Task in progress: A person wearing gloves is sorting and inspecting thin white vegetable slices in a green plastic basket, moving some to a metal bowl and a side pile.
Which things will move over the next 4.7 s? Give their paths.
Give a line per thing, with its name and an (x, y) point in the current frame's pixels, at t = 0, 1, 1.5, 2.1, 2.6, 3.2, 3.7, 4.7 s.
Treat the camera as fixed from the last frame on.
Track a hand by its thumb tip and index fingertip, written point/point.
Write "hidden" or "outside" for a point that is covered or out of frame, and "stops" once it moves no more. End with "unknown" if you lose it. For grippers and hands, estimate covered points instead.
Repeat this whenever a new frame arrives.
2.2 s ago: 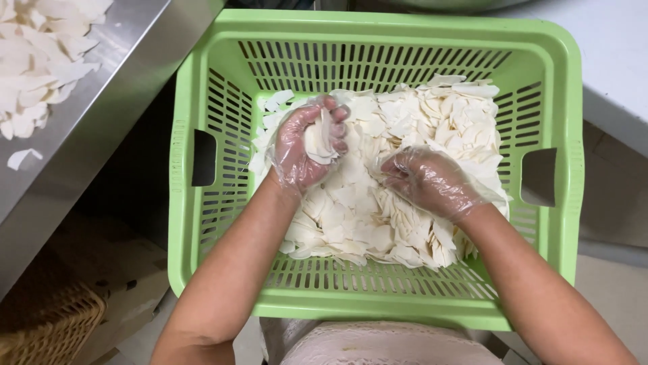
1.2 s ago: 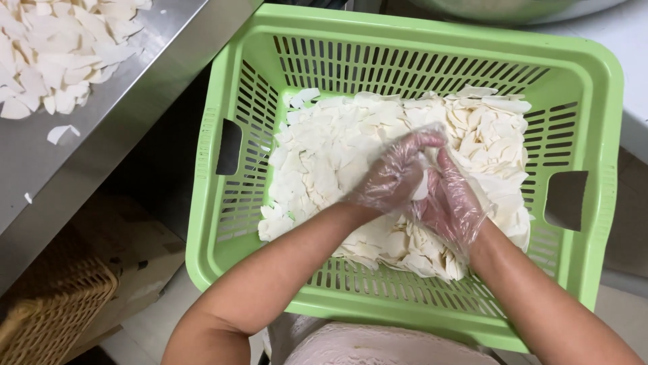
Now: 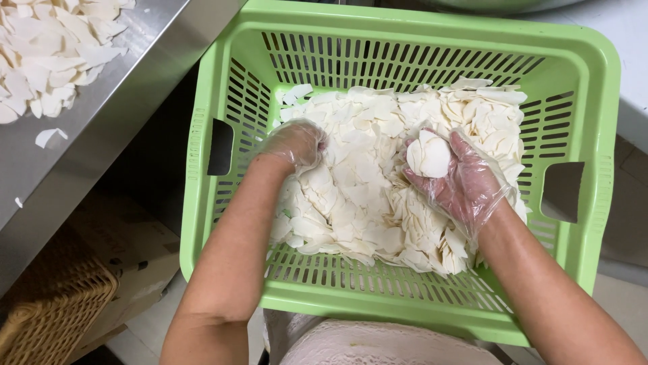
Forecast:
stack of white vegetable slices: (428, 155) (419, 154) (421, 156) (415, 164) (419, 169) (419, 167) (417, 161) (424, 164)
left hand: (316, 152)/(318, 153) (404, 165)/(407, 166) (391, 138)/(393, 132) (398, 143)/(401, 135) (401, 151)/(400, 155) (398, 156)/(400, 162) (388, 134)/(392, 132) (406, 169)/(406, 155)
right hand: (454, 135)/(426, 132) (445, 123)/(413, 137) (466, 125)/(414, 123) (417, 153)/(414, 140) (422, 155)/(413, 143) (439, 150)/(423, 146) (435, 141)/(420, 140) (441, 133)/(429, 140)

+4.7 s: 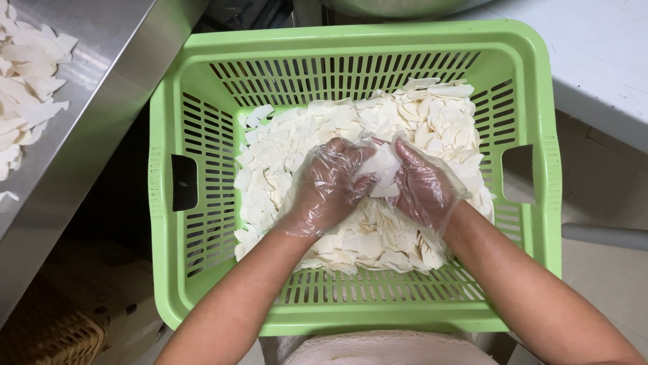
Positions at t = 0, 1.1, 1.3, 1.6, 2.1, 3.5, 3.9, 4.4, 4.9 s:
left hand: (365, 176)/(364, 163) outside outside (303, 134)/(309, 104) (385, 173)/(377, 155) (314, 159)/(317, 141) (319, 162)/(318, 147) (324, 156)/(327, 147) (323, 142)/(320, 133)
right hand: (390, 138)/(385, 145) (404, 129)/(376, 144) (408, 134)/(378, 145) (415, 139)/(390, 142) (423, 128)/(402, 126) (534, 85)/(488, 78) (531, 84)/(488, 80) (526, 86)/(485, 83) (513, 89)/(475, 86)

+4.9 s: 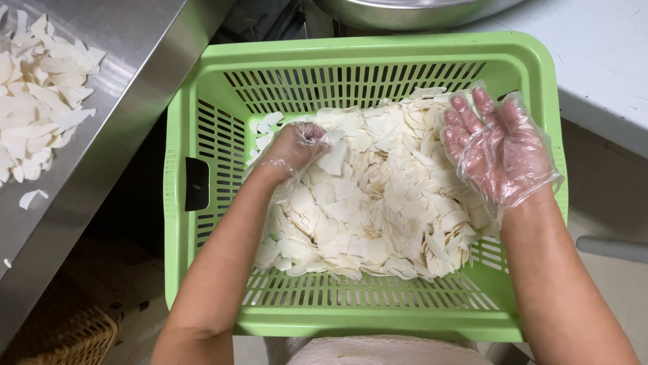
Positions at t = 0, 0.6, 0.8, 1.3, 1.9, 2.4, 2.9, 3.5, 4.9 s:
stack of white vegetable slices: (332, 152) (397, 150) (408, 148) (408, 150) (402, 154) (399, 164) (401, 164) (392, 181) (399, 175)
round white vegetable slice: hidden hidden hidden hidden (334, 140) (404, 180) (406, 179) hidden hidden
left hand: (328, 147)/(325, 138) (369, 132)/(372, 135) (329, 161)/(328, 158) (323, 163)/(326, 159) (324, 141)/(328, 137) (328, 168)/(329, 163) (325, 166)/(329, 159) (361, 155)/(368, 141) (388, 164)/(385, 133)
right hand: (511, 97)/(475, 94) (437, 128)/(392, 134) (444, 119)/(404, 125) (440, 127)/(406, 127) (433, 132)/(400, 135) (426, 134)/(392, 136) (426, 132)/(394, 134) (389, 167)/(389, 158) (402, 152)/(401, 148)

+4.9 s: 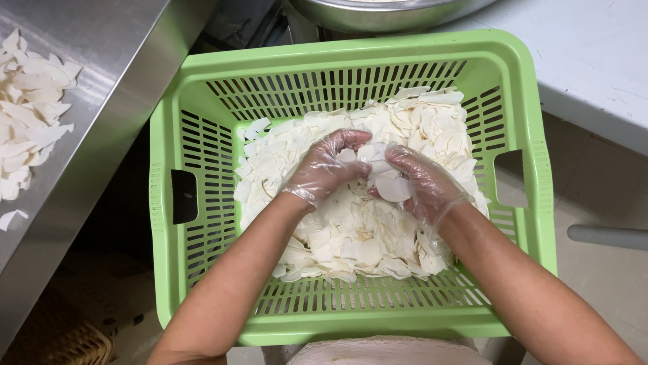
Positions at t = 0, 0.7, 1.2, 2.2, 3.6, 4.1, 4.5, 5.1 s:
stack of white vegetable slices: (385, 176) (387, 172) (387, 172) (388, 174) (389, 171) (387, 165) (386, 151) (376, 162)
broken white slice pieces: (347, 156) (357, 159) (355, 155) (350, 152) (321, 127) hidden hidden hidden
left hand: (373, 167)/(369, 135) (362, 151)/(360, 142) (348, 150)/(348, 140) (351, 159)/(352, 154) (321, 129)/(319, 126) outside (210, 100)/(220, 105) (349, 130)/(386, 134)
right hand: (388, 154)/(387, 149) (391, 153)/(393, 146) (390, 153)/(394, 146) (392, 155)/(391, 148) (405, 136)/(382, 148) (397, 136)/(378, 141) (421, 122)/(385, 126) (492, 144)/(403, 115)

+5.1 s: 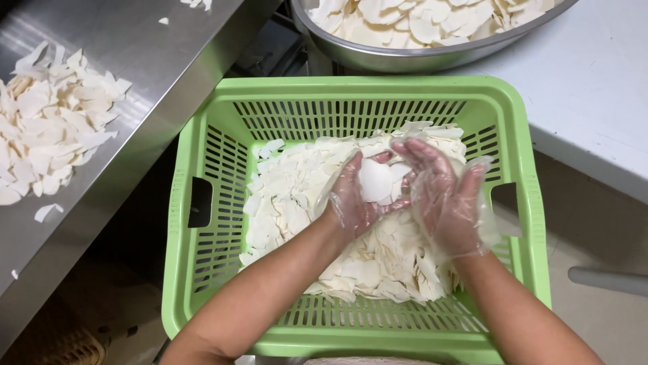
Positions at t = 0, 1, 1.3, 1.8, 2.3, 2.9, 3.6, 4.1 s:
left hand: (357, 152)/(390, 157) (392, 30)/(399, 49) (405, 142)/(413, 136) (420, 145)/(417, 147) (423, 167)/(426, 168) (433, 201)/(439, 194) (402, 182)/(402, 178) (388, 174)/(390, 151)
right hand: (483, 167)/(407, 139) (530, 123)/(497, 108) (567, 123)/(540, 104) (583, 125)/(559, 106) (583, 122)/(559, 108) (580, 123)/(556, 108) (525, 112)/(511, 112) (414, 179)/(410, 154)

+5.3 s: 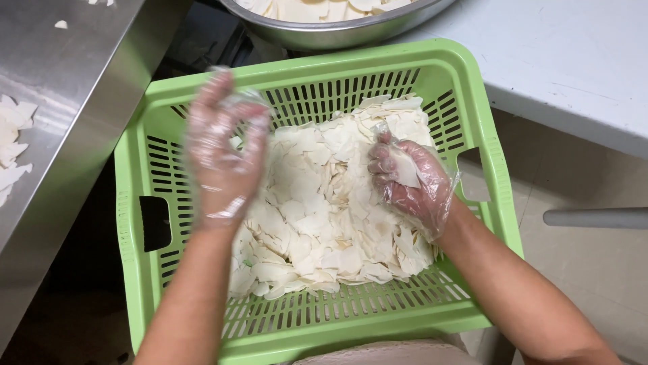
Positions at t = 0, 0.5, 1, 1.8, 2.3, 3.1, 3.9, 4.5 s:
stack of white vegetable slices: (405, 168) (396, 170) (390, 169) (385, 162) (378, 166) (356, 180) (355, 192) (350, 184)
small white slice fragment: hidden (131, 41) (90, 62) (30, 92) stops
left hand: (258, 110)/(261, 110) (109, 42)/(106, 44) unknown
right hand: (391, 149)/(383, 140) (393, 138)/(355, 130) (391, 134)/(361, 129) (387, 136)/(385, 135) (385, 142)/(380, 140) (380, 160)/(375, 160) (355, 166)/(352, 167) (360, 173)/(350, 162)

